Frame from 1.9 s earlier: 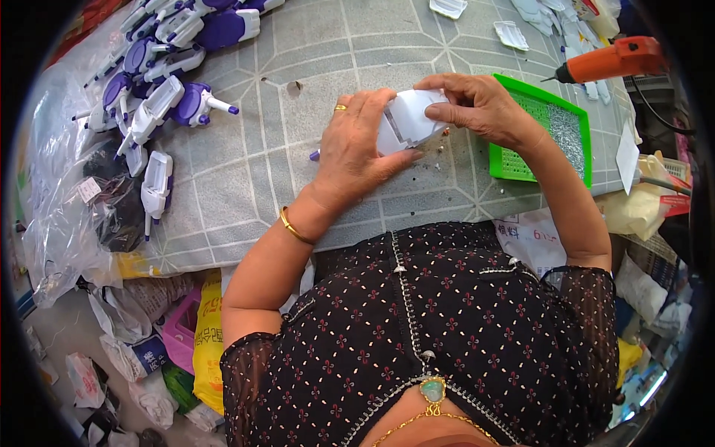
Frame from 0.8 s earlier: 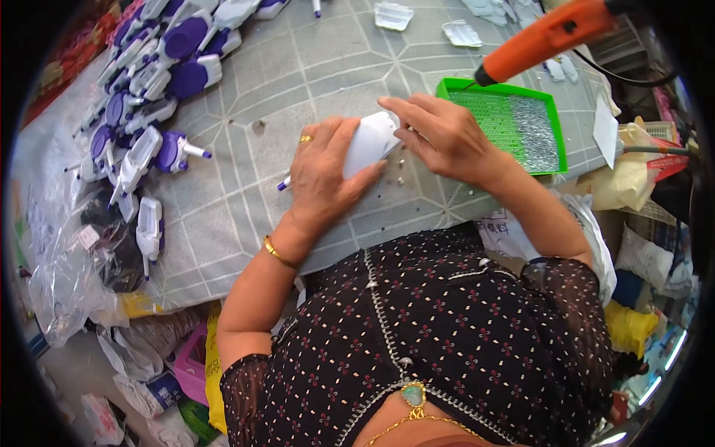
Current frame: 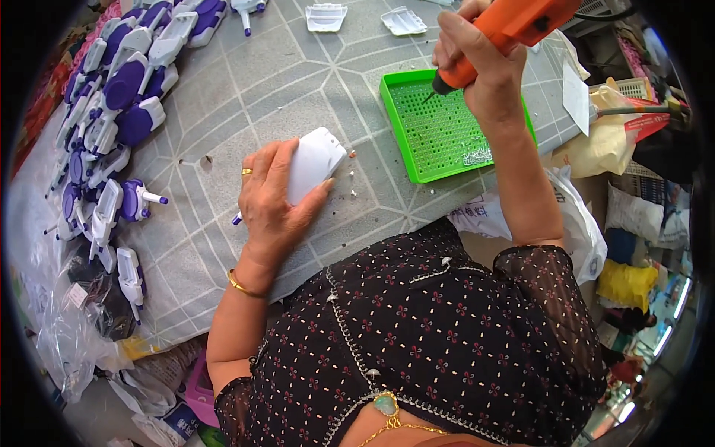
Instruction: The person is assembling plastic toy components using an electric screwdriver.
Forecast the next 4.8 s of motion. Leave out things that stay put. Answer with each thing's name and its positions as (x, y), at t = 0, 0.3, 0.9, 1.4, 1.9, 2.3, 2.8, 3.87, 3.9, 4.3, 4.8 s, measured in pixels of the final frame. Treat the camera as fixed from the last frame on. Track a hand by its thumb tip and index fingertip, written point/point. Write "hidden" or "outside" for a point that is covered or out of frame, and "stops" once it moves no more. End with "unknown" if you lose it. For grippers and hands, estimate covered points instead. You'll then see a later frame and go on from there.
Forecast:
orange electric screwdriver: (508, 28) (508, 42) (512, 51) (531, 50) (454, 37) (437, 35) (433, 40) (416, 45) (416, 42) outside (555, 48)
white and purple toy body: (296, 175) (296, 175) (295, 175) (296, 174) (298, 173) (296, 174) (297, 174) (301, 169) (301, 169) (282, 183) (246, 346)
right hand: (443, 15)/(457, 24) (448, 41)/(456, 40) (452, 49)/(462, 49) (504, 56)/(496, 52) (370, 38)/(385, 38) (350, 47)/(371, 44) (337, 61)/(364, 56) (308, 107)/(337, 102) (309, 111)/(336, 105) outside (244, 99)/(242, 90)

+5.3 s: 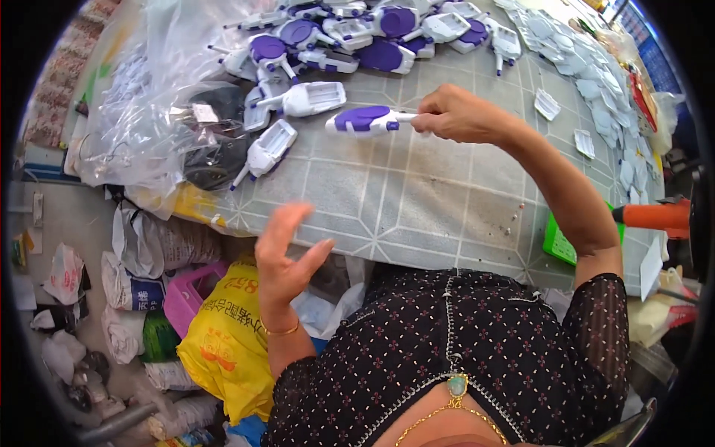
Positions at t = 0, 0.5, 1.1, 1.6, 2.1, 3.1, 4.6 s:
orange electric screwdriver: (657, 217) (657, 217) (657, 217) (657, 217) (657, 217) (657, 217) (659, 166)
white and purple toy body: (366, 120) (440, 142) (445, 117) (450, 116) (448, 120) (447, 120) (489, 165)
white battery cover: (546, 105) (546, 99) (495, 119) (467, 124) (454, 134) (453, 135) (497, 167)
left hand: (335, 242)/(316, 208) (433, 124)/(450, 120) (414, 93)/(445, 91) (411, 95)/(439, 87) (411, 96)/(443, 91) (414, 97)/(444, 94) (486, 187)/(495, 146)
right hand: (417, 127)/(428, 134) (535, 99)/(541, 93) (512, 117)/(513, 101) (479, 127)/(481, 102) (471, 167)/(462, 132) (466, 166)/(460, 136) (651, 179)/(666, 183)

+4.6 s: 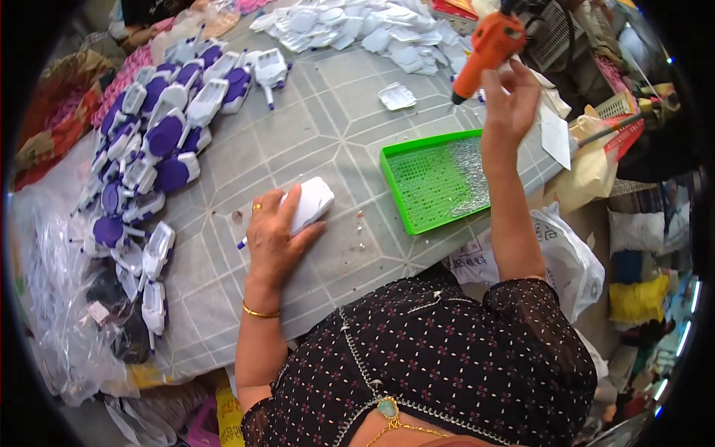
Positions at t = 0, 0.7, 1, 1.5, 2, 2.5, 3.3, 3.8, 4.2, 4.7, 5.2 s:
orange electric screwdriver: (488, 53) (478, 73) (478, 95) (469, 97) (476, 91) (396, 101) (397, 106) (392, 107) (391, 111) (404, 109) (396, 110)
white and purple toy body: (297, 210) (308, 210) stops
white battery cover: (312, 200) (321, 200) (321, 201) (323, 200) (325, 202) (324, 202) (324, 201) (324, 201) (325, 196) stops
left hand: (316, 223)/(296, 185) (326, 226)/(307, 186) (328, 226)/(308, 187) (328, 226)/(309, 187) (324, 225)/(311, 188) (326, 225)/(311, 191) (326, 225)/(310, 190) (325, 225)/(311, 188) (334, 221)/(334, 182) (333, 221)/(325, 184) (332, 222)/(326, 185)
right hand: (479, 77)/(503, 64) (422, 80)/(433, 71) (426, 103)/(435, 99) (417, 105)/(425, 102) (468, 102)/(463, 91) (332, 121)/(346, 108) (332, 126)/(346, 118) (328, 126)/(343, 122) (325, 133)/(340, 130) (336, 123)/(350, 119) (327, 131)/(343, 122)

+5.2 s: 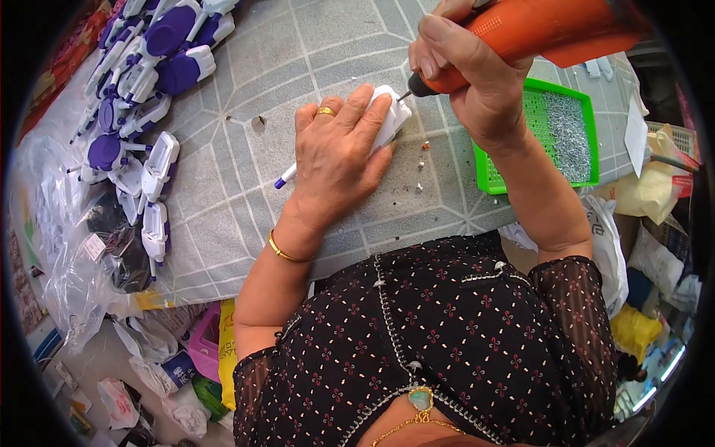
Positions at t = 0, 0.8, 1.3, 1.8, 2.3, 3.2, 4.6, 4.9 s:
orange electric screwdriver: (525, 31) (461, 23) outside hidden hidden hidden hidden hidden
white and purple toy body: (362, 127) (365, 128) (337, 133) (243, 317) hidden hidden hidden hidden
white battery cover: (387, 113) (389, 113) (358, 116) (245, 310) hidden hidden hidden hidden
bunch of white and purple toy bodies: (162, 47) (162, 47) (162, 47) (162, 47) (158, 24) (175, 83) (190, 149) (190, 149)
white woven sack: hidden hidden (249, 348) (249, 348) (249, 348) (212, 324) (251, 325) (264, 316)
left hand: (385, 148)/(387, 98) (389, 146)/(384, 104) (368, 152)/(351, 116) (254, 317)/(239, 305) unknown
right hand: (418, 23)/(445, 17) (382, 18)/(409, 28) outside outside outside outside outside outside

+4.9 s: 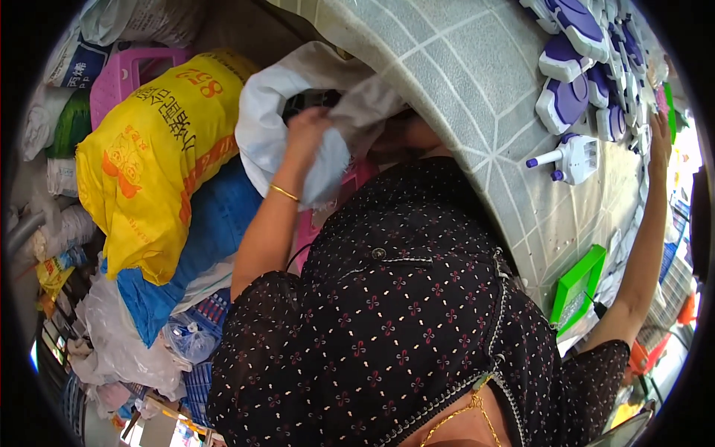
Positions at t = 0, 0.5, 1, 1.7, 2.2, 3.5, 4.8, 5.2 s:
white woven sack: (302, 123) (296, 116) (302, 125) (379, 142) (459, 197) hidden hidden hidden
bunch of white battery covers: (647, 204) (647, 204) (647, 204) (647, 204) (647, 204) (647, 204) (647, 204) (628, 229)
yellow plastic cover: hidden hidden hidden hidden hidden (617, 293) (596, 323) (596, 323)
left hand: (331, 123)/(331, 113) (272, 96)/(275, 85) (392, 159)/(390, 138) (400, 190)/(402, 176) (512, 211)/(532, 204) (497, 189)/(516, 173) (486, 169)/(501, 159) (505, 195)/(517, 183)
right hand: (655, 111)/(659, 107) (671, 124)/(661, 108) (658, 102)/(659, 89) (607, 235)/(623, 216) (600, 310)/(600, 314) (615, 296)/(613, 292) (618, 287)/(622, 288) (606, 280)/(608, 278)

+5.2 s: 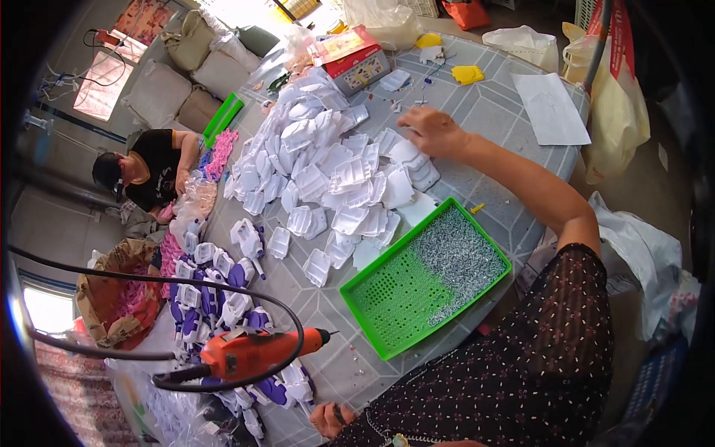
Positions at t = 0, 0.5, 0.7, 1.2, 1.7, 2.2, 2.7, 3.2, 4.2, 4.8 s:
bunch of white battery covers: (330, 168) (324, 166) (324, 166) (324, 166) (324, 166) (324, 166) (324, 166) (324, 166) (320, 197) (309, 175)
right hand: (400, 149)/(397, 141) (401, 83)/(398, 82) (372, 89)/(371, 89) (368, 92)/(364, 90) (402, 98)/(400, 97) (418, 114)/(418, 112) (474, 200)/(471, 193) (415, 199)/(409, 202) (293, 169)/(302, 151) (306, 135)/(302, 122)

